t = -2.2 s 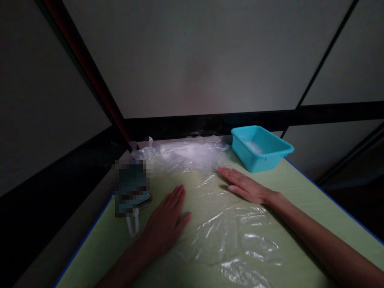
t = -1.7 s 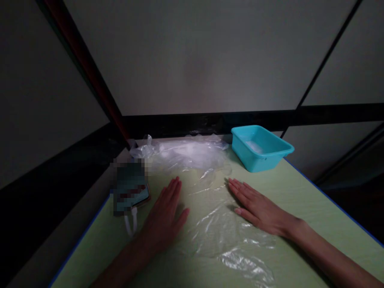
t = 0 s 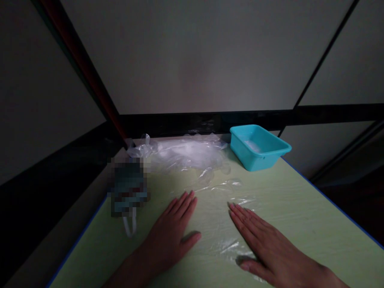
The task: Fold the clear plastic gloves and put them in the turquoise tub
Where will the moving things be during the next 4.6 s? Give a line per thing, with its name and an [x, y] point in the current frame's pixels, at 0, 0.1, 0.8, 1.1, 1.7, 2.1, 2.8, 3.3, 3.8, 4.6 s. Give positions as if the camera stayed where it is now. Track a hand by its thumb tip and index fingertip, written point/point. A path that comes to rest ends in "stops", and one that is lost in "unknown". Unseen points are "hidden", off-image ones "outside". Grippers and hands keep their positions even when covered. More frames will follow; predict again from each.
clear plastic glove: [215, 224] [215, 223] [216, 225] [215, 225] [212, 229] [214, 222] [215, 223] [212, 192] [213, 188] [219, 230]
left hand: [195, 234]/[199, 200] [192, 234]/[195, 199] [239, 238]/[234, 201] [201, 226]/[203, 198] [185, 199]/[187, 183] [174, 189]/[178, 188] [176, 189]/[177, 193] [176, 166]/[174, 170] [168, 213]/[169, 223] [189, 219]/[199, 209]

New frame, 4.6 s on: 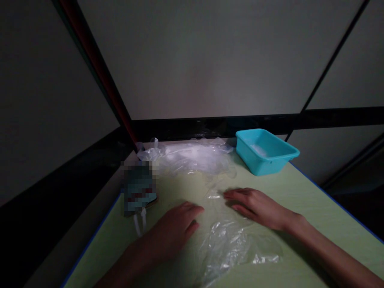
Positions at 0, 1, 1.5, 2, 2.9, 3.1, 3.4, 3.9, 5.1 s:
clear plastic glove: [227, 234] [226, 231] [226, 231] [220, 215] [217, 212] [217, 211] [217, 215] [220, 217] [215, 212]
left hand: [196, 221]/[206, 212] [202, 215]/[209, 194] [199, 209]/[205, 193] [196, 203]/[200, 190] [203, 223]/[207, 216] [201, 229]/[205, 211] [199, 232]/[208, 211] [225, 287]/[225, 222] [188, 269]/[185, 217]
right hand: [234, 206]/[223, 199] [244, 190]/[232, 187] [236, 198]/[228, 195] [238, 194]/[229, 188] [230, 203]/[231, 206] [235, 203]/[233, 201] [229, 218]/[224, 204] [229, 284]/[214, 217] [225, 271]/[213, 213]

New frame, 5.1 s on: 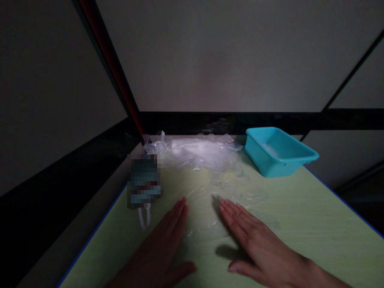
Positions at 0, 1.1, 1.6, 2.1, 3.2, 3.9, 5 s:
clear plastic glove: [221, 212] [225, 212] [224, 218] [230, 236] [227, 241] [223, 243] [224, 248]
left hand: [190, 268]/[190, 215] [225, 271]/[232, 218] [216, 248]/[226, 225] outside [206, 217]/[213, 193] [211, 235]/[219, 200] [226, 233]/[247, 221]
right hand: [230, 276]/[219, 213] [235, 253]/[228, 201] [242, 208]/[239, 189] [235, 224]/[227, 195] [247, 202]/[239, 196] [232, 242]/[223, 199] [273, 275]/outside

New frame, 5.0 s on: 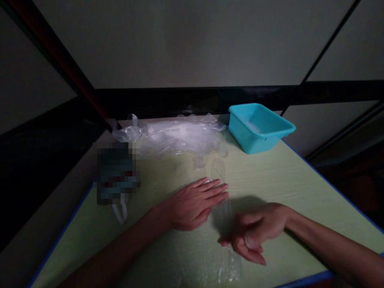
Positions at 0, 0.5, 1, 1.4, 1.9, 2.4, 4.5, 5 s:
clear plastic glove: [208, 226] [206, 225] [203, 225] [202, 228] [203, 227] [202, 226] [201, 212] [201, 195]
left hand: [210, 211]/[230, 196] [209, 212]/[230, 196] [209, 212]/[229, 197] [192, 212]/[214, 187] [171, 192]/[184, 191] [169, 194]/[182, 192] [170, 191]/[182, 191] [156, 198]/[185, 197]
right hand: [251, 243]/[263, 266] [254, 224]/[265, 249] [244, 200]/[254, 221] [236, 191]/[239, 202] [224, 187]/[224, 194] [226, 187]/[226, 196] unknown

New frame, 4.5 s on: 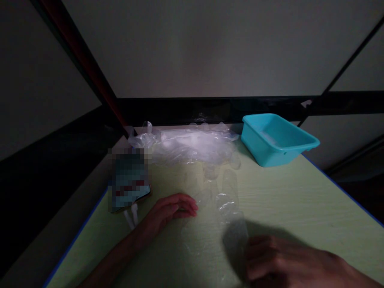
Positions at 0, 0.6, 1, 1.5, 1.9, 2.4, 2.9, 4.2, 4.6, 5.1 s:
clear plastic glove: [216, 232] [216, 213] [217, 215] [216, 205] [214, 197] stops
left hand: [183, 205]/[195, 205] [170, 212]/[198, 212] [197, 230]/[195, 235] [194, 227]/[192, 230] [199, 211]/[192, 214] [196, 196]/[188, 185] [193, 189]/[188, 177] [207, 231]/[214, 199] [204, 236]/[209, 198] [198, 242]/[205, 197]

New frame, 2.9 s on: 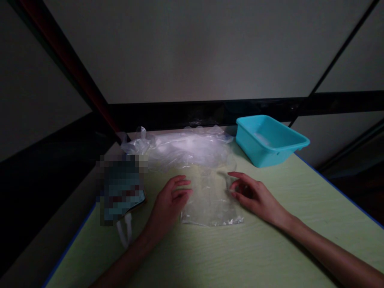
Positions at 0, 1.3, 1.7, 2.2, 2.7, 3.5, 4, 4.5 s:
left hand: [190, 194]/[185, 181] [206, 237]/[211, 203] [203, 243]/[207, 203] [197, 249]/[202, 202] [195, 237]/[203, 201] [192, 225]/[201, 208] [192, 218]/[198, 209] [186, 207]/[191, 208]
right hand: [234, 194]/[228, 178] [241, 272]/[220, 210] unknown

